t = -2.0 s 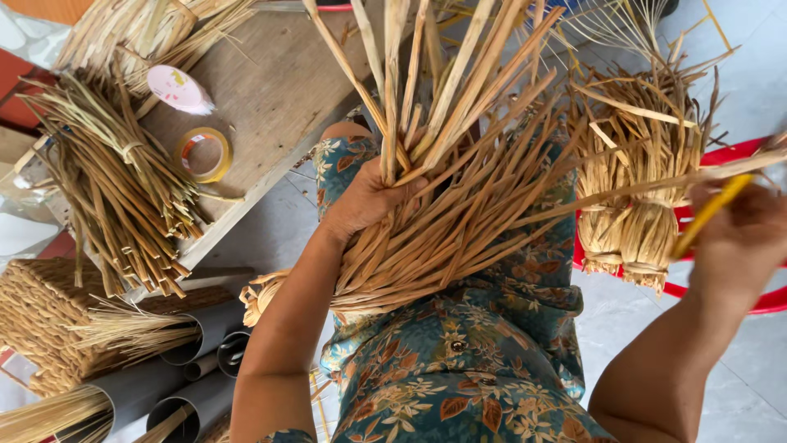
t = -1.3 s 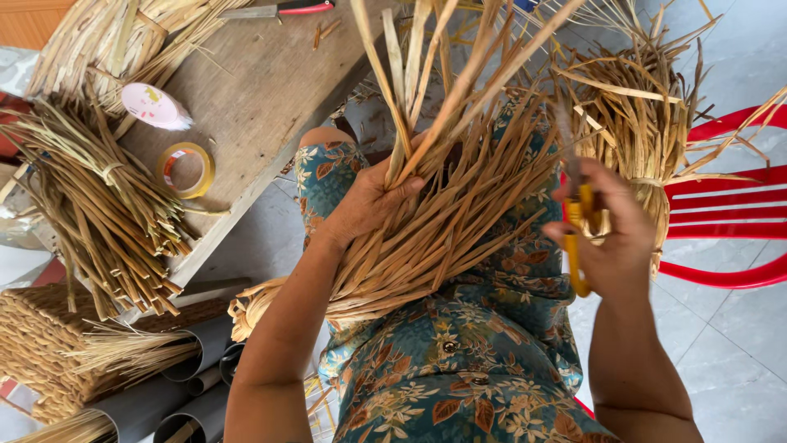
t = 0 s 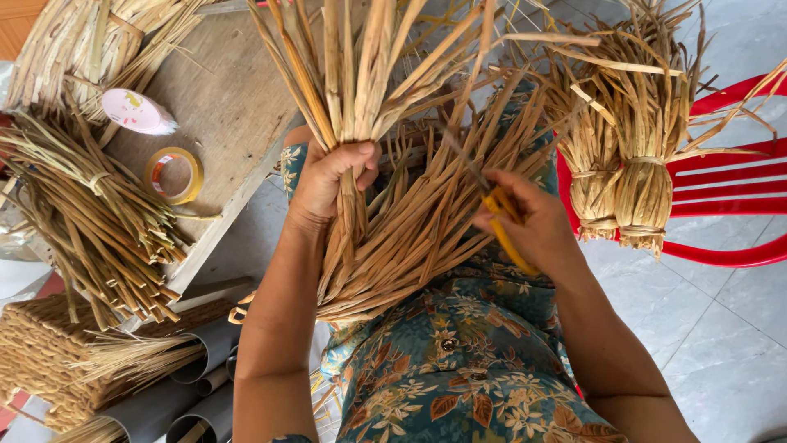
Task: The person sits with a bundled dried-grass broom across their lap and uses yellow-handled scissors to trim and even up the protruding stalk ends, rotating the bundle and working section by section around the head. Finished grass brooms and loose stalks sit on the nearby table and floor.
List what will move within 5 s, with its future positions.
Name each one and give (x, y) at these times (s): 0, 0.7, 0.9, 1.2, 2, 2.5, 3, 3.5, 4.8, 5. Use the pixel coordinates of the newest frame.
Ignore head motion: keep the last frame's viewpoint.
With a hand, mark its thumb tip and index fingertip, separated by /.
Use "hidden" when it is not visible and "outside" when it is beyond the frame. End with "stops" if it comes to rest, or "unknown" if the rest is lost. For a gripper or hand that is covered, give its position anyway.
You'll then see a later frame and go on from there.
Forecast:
yellow-handled scissors: (491, 201) (536, 189) (556, 170) (563, 141) (544, 179) (533, 183) (503, 198) (518, 161) (587, 165) (605, 185)
long tied bundle of dried grass: (393, 221) (392, 223) (399, 226) (401, 228) (398, 224) (395, 224) (390, 227) (397, 230) (410, 230) (417, 228)
left hand: (367, 147)/(367, 134) (338, 152)/(351, 139) (348, 158)/(363, 147) (360, 165)/(373, 152) (361, 159)/(368, 150) (370, 159)/(373, 149) (336, 160)/(366, 164) (334, 179)/(365, 165) (390, 180)/(400, 161) (410, 180)/(416, 167)
right hand: (479, 222)/(488, 176) (519, 208)/(522, 159) (540, 192)/(540, 143) (550, 164)/(547, 116) (523, 198)/(524, 153) (514, 202)/(514, 161) (491, 220)/(482, 187) (514, 176)/(498, 150) (578, 168)/(562, 161) (585, 194)/(581, 172)

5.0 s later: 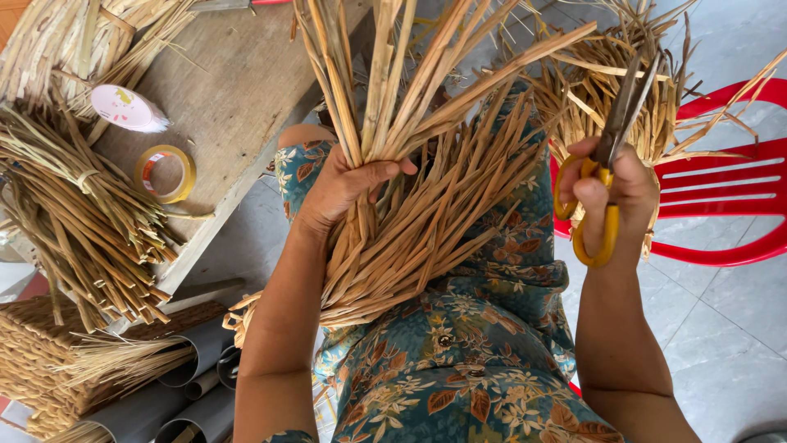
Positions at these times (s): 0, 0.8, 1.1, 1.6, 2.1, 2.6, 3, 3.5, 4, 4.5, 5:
yellow-handled scissors: (601, 171) (495, 221) (529, 250) (529, 263) (553, 270) (539, 218) (540, 217) (546, 214) (549, 257) (563, 179) (567, 155)
long tied bundle of dried grass: (403, 219) (422, 236) (435, 240) (442, 242) (417, 178) (430, 196) (418, 198) stops
left hand: (395, 168)/(402, 154) (477, 241)/(467, 172) (422, 173)/(406, 163) (457, 213)/(469, 212) (472, 174)/(451, 89) (466, 168)/(461, 121) (478, 183)/(480, 127) (446, 135)/(445, 106) (438, 125)/(440, 101) (433, 135)/(436, 114) (440, 152)/(439, 132)
right hand: (580, 180)/(576, 158) (468, 244)/(489, 174) (505, 263)/(520, 216) (506, 280)/(514, 230) (528, 294)/(532, 224) (520, 228)/(525, 191) (521, 222)/(522, 193) (528, 221)/(525, 197) (529, 282)/(524, 233) (525, 200)/(540, 152) (532, 176)/(546, 136)

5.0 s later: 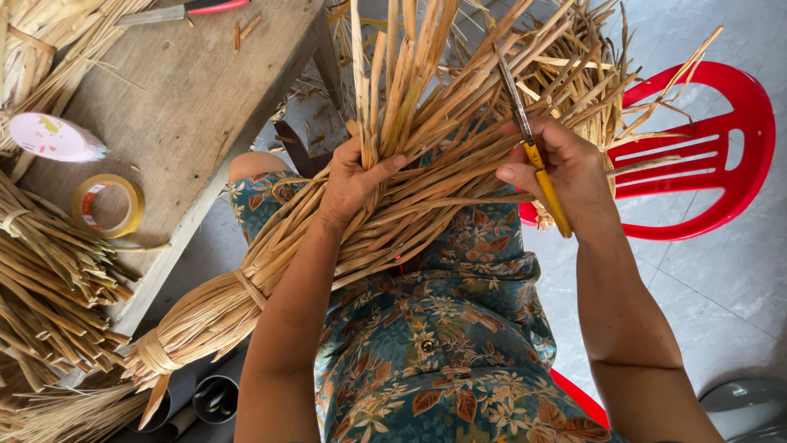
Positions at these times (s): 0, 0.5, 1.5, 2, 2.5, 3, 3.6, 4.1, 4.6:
yellow-handled scissors: (532, 151) (563, 145) (543, 191) (561, 176) (529, 184) (514, 178) (520, 164) stops
long tied bundle of dried grass: (387, 207) (390, 208) (406, 193) (406, 201) (399, 204) (399, 204) (403, 208) stops
left hand: (406, 158)/(402, 137) (411, 160)/(407, 138) (442, 123)/(439, 83) (443, 132)/(440, 85) (441, 132)/(433, 87) (426, 124)/(426, 97) (430, 138)/(433, 117) (429, 136)/(433, 125) (419, 131)/(426, 118)
right hand: (500, 175)/(509, 133) (532, 155)/(538, 138) (514, 203)/(520, 174) (521, 191)/(544, 146) (496, 203)/(517, 156) (483, 199)/(505, 153) (491, 182)/(503, 151) (490, 181)/(502, 150) (488, 189)/(499, 159)

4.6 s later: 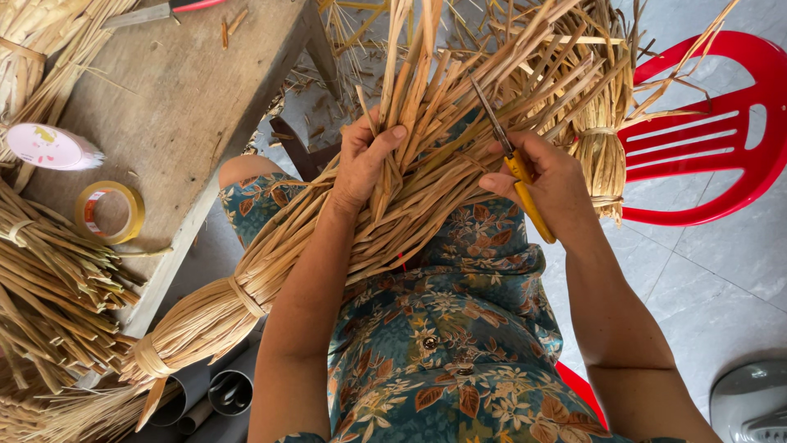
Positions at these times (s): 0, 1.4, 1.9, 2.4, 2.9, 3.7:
yellow-handled scissors: (514, 160) (510, 163) (508, 166) (464, 163) (457, 178) (457, 182)
long tied bundle of dried grass: (393, 207) (392, 206) (375, 201) (350, 213) (359, 221) (361, 224)
left hand: (404, 125)/(411, 110) (411, 123)/(419, 108) (434, 146)/(417, 102) (388, 163)/(370, 140) (395, 173)/(374, 151) (398, 176)/(377, 153)
right hand: (481, 184)/(493, 151) (485, 172)/(492, 161) (476, 174)/(489, 139) (432, 165)/(454, 125) (424, 182)/(447, 142) (424, 182)/(444, 144)

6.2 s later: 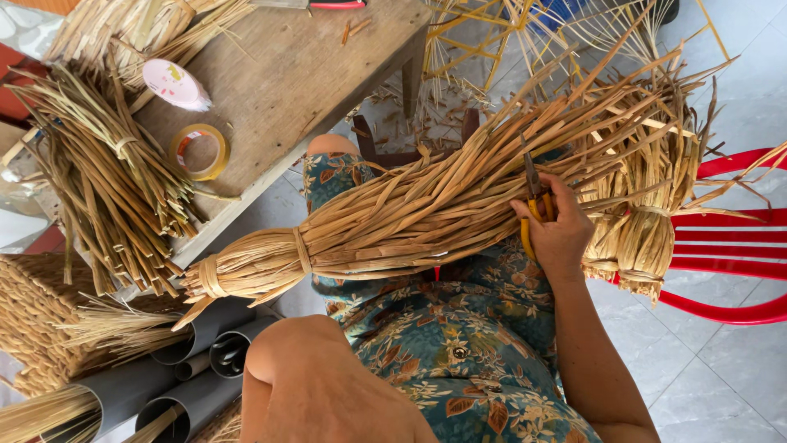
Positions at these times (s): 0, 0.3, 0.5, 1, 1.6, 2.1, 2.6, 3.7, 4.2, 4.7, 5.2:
yellow-handled scissors: (535, 199) (538, 203) (552, 206) (564, 199) (619, 201) (757, 223) (663, 252) (652, 314) (562, 276) (599, 280) (632, 283)
long tied bundle of dried grass: (430, 209) (430, 209) (430, 209) (424, 210) (401, 185) (323, 129) (242, 70) (219, 88) stops
tied bundle of dried grass with bent stalks: (658, 185) (658, 185) (658, 185) (658, 185) (658, 185) (658, 185) (658, 175) (705, 207) (559, 181) (497, 231) (464, 230)
right hand: (508, 201)/(540, 174) (511, 200)/(542, 175) (523, 200)/(553, 179) (538, 194)/(566, 172) (612, 186)/(613, 177) (759, 189)/(772, 185) (623, 220)/(693, 214) (669, 272)/(674, 235) (549, 281)/(545, 259) (485, 242)/(479, 224) (543, 253)/(540, 234)

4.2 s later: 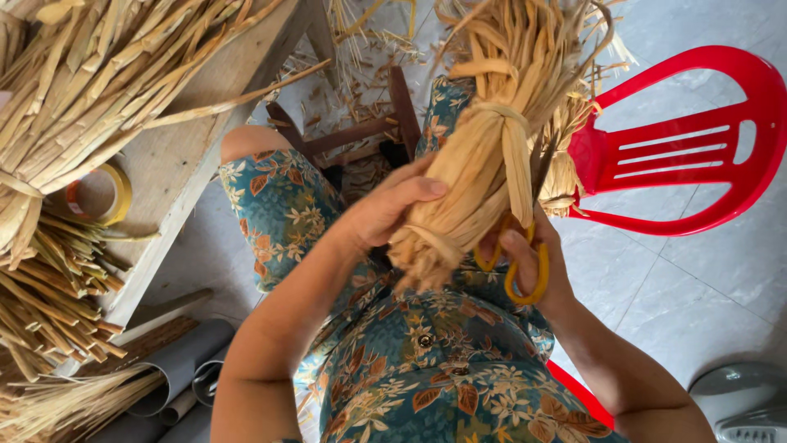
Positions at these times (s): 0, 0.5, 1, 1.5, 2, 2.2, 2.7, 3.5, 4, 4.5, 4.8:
yellow-handled scissors: (521, 229) (559, 221) (592, 215) (623, 208) (713, 205) (622, 207) (453, 205) (471, 193) (492, 191) (477, 196) (470, 199)
tied bundle of dried grass with bent stalks: (498, 129) (446, 198) (416, 201) (440, 212) (410, 197) (387, 195) (382, 196) (402, 196) (399, 195) (390, 200) (391, 201)
left hand: (438, 189)/(462, 158) (278, 361)/(312, 236) (252, 388)/(234, 289) (443, 222)/(392, 139) (393, 179)/(386, 145) (357, 177)/(348, 141) (367, 174)/(343, 130) (374, 190)/(368, 129) (391, 181)/(363, 131) (364, 167)/(353, 133) (374, 172)/(365, 139)
right hand: (509, 237)/(502, 214) (438, 211)/(429, 192) (500, 207)/(492, 188) (615, 230)/(627, 210) (676, 223)/(691, 209) (593, 228)/(619, 182) (442, 239)/(445, 176) (455, 225)/(465, 162) (476, 219)/(486, 163) (463, 222)/(470, 168) (459, 224)/(462, 175)

